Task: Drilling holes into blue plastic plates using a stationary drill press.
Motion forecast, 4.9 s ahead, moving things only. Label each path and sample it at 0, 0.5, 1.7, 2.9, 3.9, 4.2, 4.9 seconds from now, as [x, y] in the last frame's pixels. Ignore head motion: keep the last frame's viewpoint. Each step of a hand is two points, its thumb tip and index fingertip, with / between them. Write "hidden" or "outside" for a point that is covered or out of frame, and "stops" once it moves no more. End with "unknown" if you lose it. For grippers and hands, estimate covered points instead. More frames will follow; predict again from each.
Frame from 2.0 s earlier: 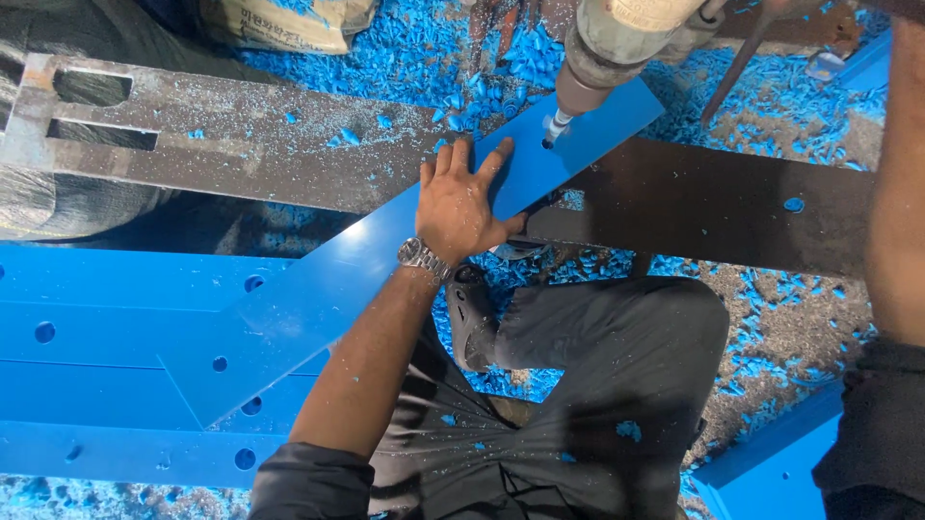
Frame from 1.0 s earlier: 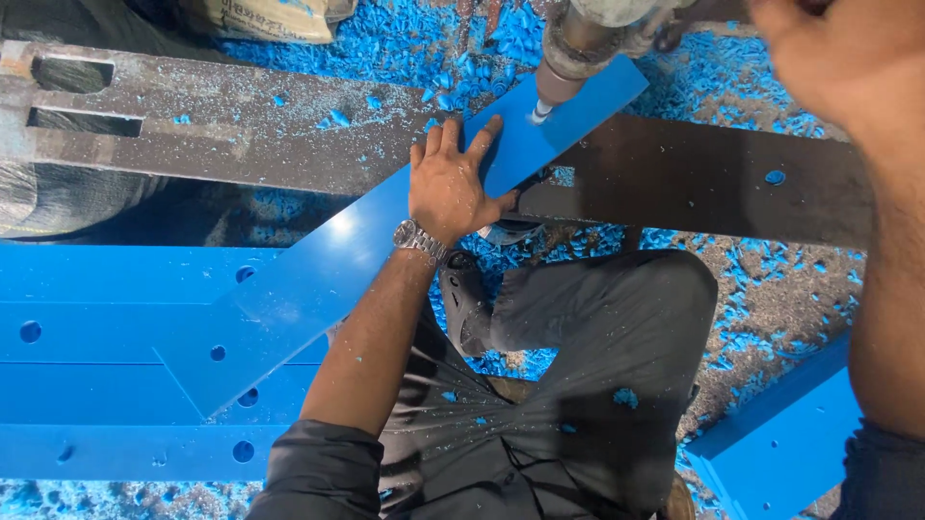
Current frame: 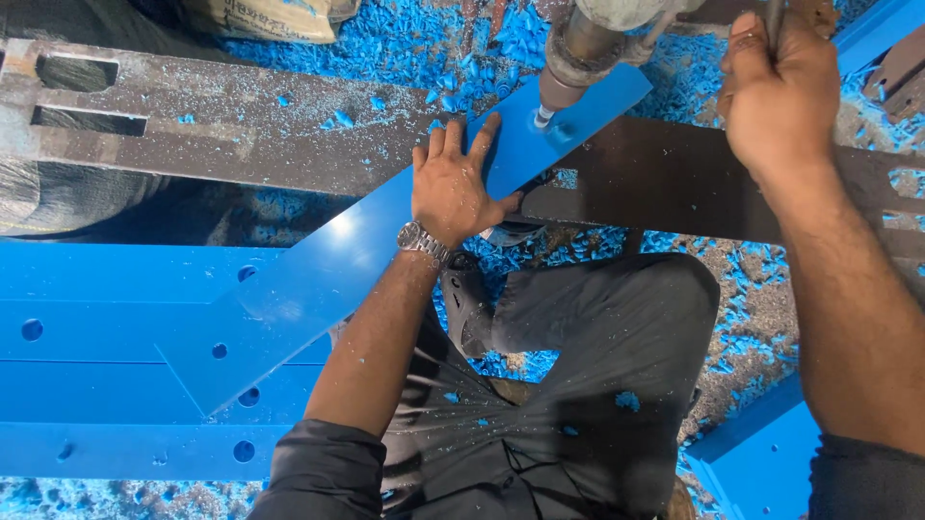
long blue plastic plate: [399, 238] [399, 234] [396, 220] [392, 208] [390, 194] [390, 194] [398, 194]
drill press metal feed handle: [775, 29] [776, 36] [783, 42] [776, 73] [768, 83] [770, 85] [762, 83]
left hand: [518, 203]/[494, 113] [516, 201]/[458, 112] [483, 223]/[424, 142] [476, 224]/[426, 130] [470, 231]/[430, 131] stops
right hand: [751, 19]/[738, 56] [753, 32]/[742, 64] [750, 55]/[737, 93] [748, 62]/[739, 59] [732, 80]/[719, 115] [732, 75]/[727, 117] [726, 77]/[728, 111]

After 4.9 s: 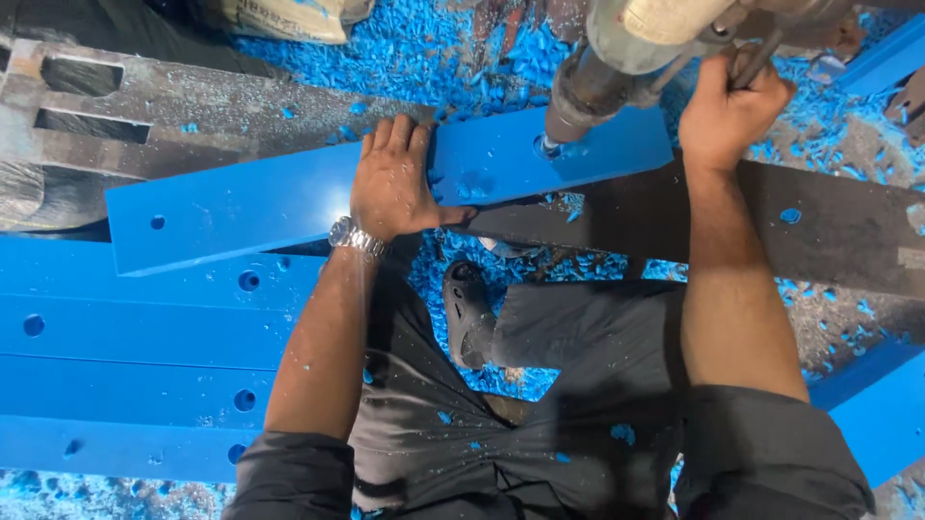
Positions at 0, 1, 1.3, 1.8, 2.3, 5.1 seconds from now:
long blue plastic plate: [393, 188] [392, 190] [382, 187] [392, 190] [389, 191] [396, 222]
drill press metal feed handle: [759, 61] [751, 54] [740, 56] [748, 63] [739, 66] [753, 82]
left hand: [462, 220]/[420, 126] [465, 222]/[422, 126] [462, 226]/[422, 127] [461, 228]/[423, 128] [462, 232]/[425, 130] [467, 268]/[442, 173]
right hand: [722, 56]/[725, 90] [716, 26]/[715, 62] [710, 26]/[708, 60] [724, 28]/[718, 41] [712, 34]/[737, 25] outside

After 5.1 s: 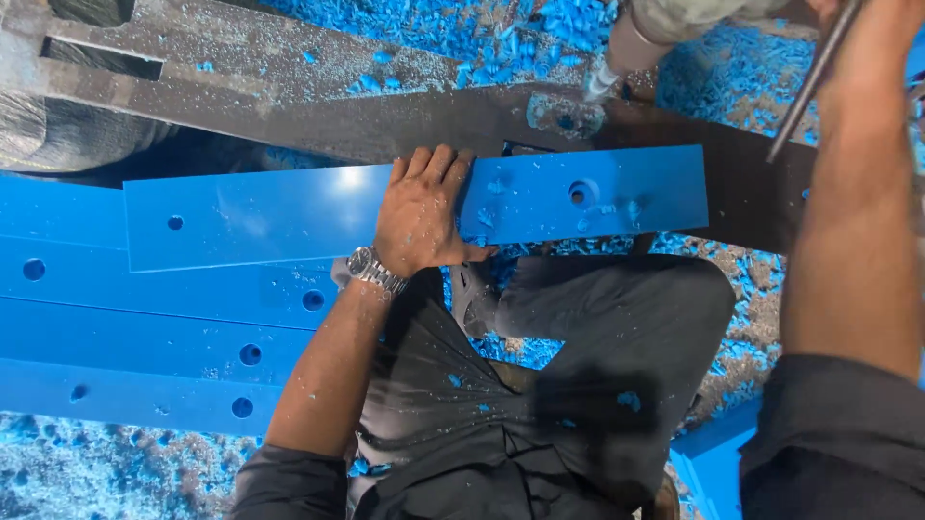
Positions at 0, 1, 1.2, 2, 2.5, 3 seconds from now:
long blue plastic plate: [416, 207] [445, 302] [439, 300] [444, 299] stops
left hand: [487, 259]/[468, 157] [512, 343]/[507, 243] [509, 343]/[504, 241] [525, 231]/[511, 206] [482, 266]/[468, 245] [489, 267]/[469, 245]
right hand: outside [630, 307]/[642, 292] [600, 313]/[612, 306] [620, 313]/[628, 295] [610, 316]/[619, 303] [724, 252]/[743, 258]

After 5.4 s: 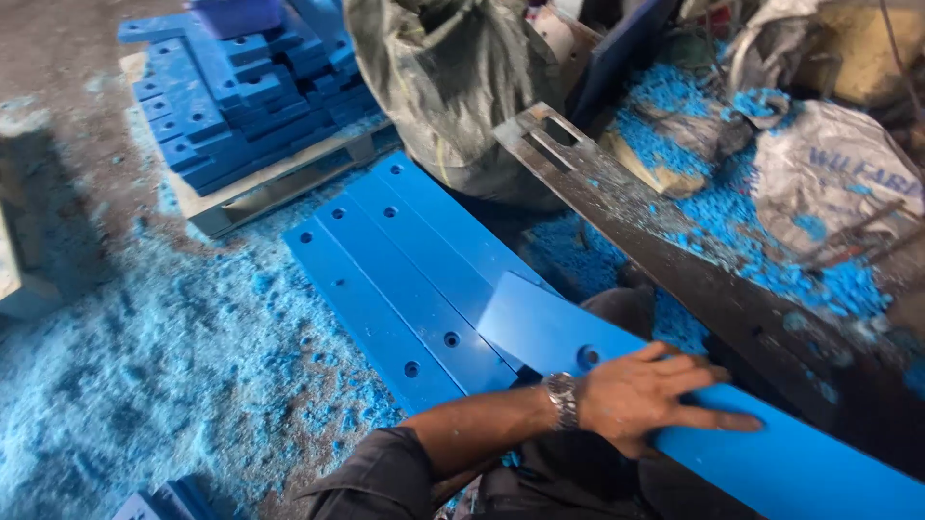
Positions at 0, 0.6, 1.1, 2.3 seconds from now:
long blue plastic plate: [701, 426] [639, 377] [647, 336] [658, 323]
left hand: [646, 451]/[754, 426] [595, 404]/[654, 355] [606, 366]/[664, 320] [753, 365]/[811, 306]

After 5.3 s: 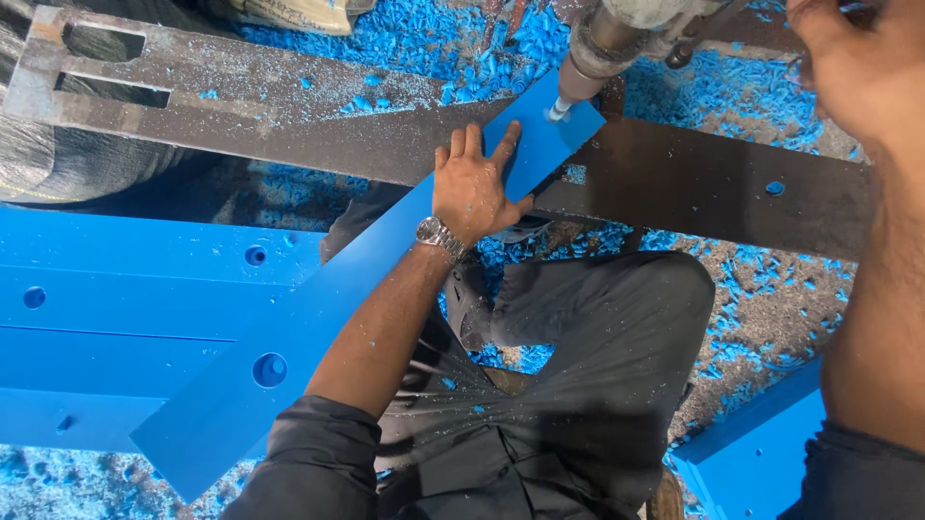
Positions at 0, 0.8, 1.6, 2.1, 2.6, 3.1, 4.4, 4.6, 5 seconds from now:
long blue plastic plate: [376, 282] [377, 278] [379, 277] [375, 274] [374, 276] [381, 291] [371, 293] [378, 302] [379, 300]
drill press metal feed handle: [846, 14] [811, 27] [805, 38] [794, 51] [782, 48] [791, 62] [793, 71] [790, 82] [798, 77]
left hand: [528, 206]/[514, 121] [531, 206]/[517, 119] [532, 208]/[518, 121] [531, 209]/[519, 123] [530, 209]/[515, 121] [539, 218]/[479, 130] [450, 285]/[370, 224] [456, 296]/[376, 235] [448, 306]/[378, 230]
right hand: [814, 6]/[815, 19] [786, 46]/[786, 59] [775, 36]/[771, 47] [771, 42]/[770, 36] [763, 53]/[766, 41] [765, 68]/[762, 64] [754, 83]/[737, 110] [761, 81]/[739, 113] [768, 71]/[745, 106]

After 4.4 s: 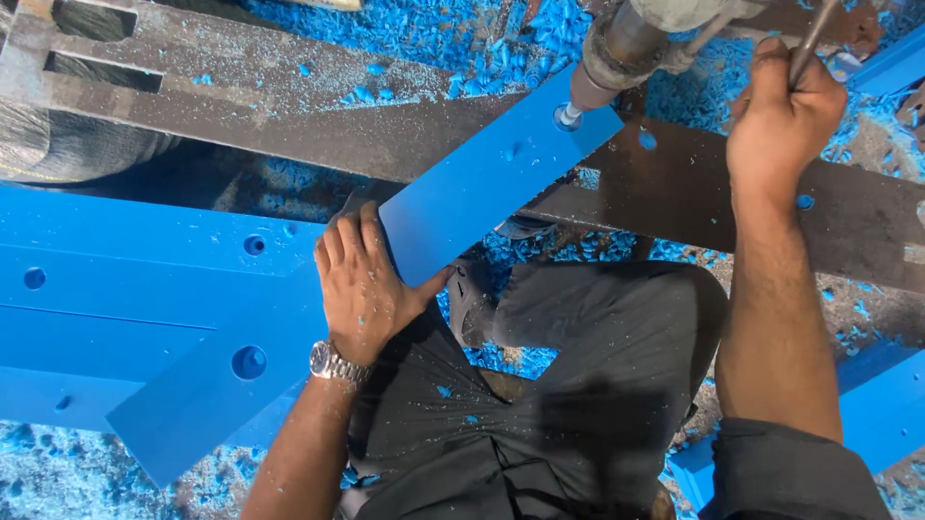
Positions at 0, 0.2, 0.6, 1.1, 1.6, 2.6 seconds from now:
long blue plastic plate: [370, 274] [377, 283] [378, 281] [373, 274] [377, 285] [384, 292]
drill press metal feed handle: [811, 43] [807, 56] [815, 51] [812, 48] [813, 61] [811, 65]
left hand: [450, 266]/[368, 204] [456, 277]/[374, 215] [448, 287]/[377, 210] [437, 285]/[366, 209] [445, 291]/[368, 221] [447, 300]/[370, 231]
right hand: [769, 56]/[750, 86] [777, 55]/[751, 89] [785, 44]/[759, 81] [779, 47]/[751, 90] [784, 48]/[754, 85] [774, 59]/[749, 84]

